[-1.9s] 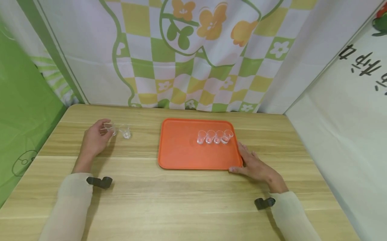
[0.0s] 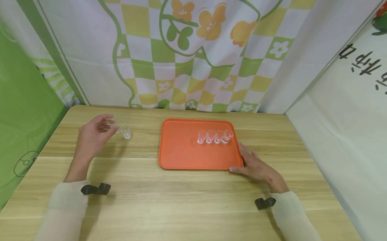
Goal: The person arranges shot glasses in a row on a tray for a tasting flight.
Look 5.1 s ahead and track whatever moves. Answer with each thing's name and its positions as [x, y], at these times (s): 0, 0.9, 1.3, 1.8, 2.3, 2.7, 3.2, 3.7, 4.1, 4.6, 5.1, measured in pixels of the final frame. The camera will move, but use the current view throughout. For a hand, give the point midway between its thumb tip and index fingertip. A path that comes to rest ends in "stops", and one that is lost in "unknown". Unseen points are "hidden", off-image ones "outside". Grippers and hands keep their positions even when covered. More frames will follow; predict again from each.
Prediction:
clear shot glass: [113, 125] [138, 129] [146, 130] [160, 133] [174, 136] [181, 136] [186, 137] [189, 137] stops
left hand: [120, 122] [144, 127] [153, 128] [165, 131] [180, 135] [186, 134] [191, 134] [194, 134] [196, 135] stops

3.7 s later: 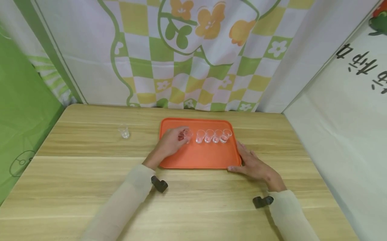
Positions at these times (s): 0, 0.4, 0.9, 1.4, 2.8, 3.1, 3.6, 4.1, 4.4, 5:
left hand: [193, 133] [195, 134] [195, 135] [196, 136] [190, 132] [184, 131] [171, 126] [154, 122] [147, 121] [137, 123]

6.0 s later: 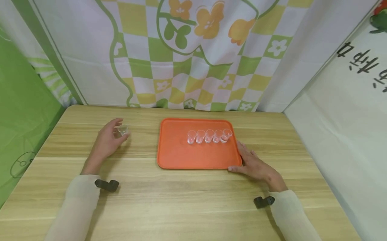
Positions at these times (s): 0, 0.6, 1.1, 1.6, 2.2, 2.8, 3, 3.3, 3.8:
clear shot glass: [123, 132] [124, 132] [123, 132] [126, 131] [139, 133] [155, 133] [159, 133] [165, 134] [172, 135]
left hand: [130, 127] [129, 129] [129, 129] [131, 127] [145, 129] [161, 131] [165, 131] [171, 132] [178, 134]

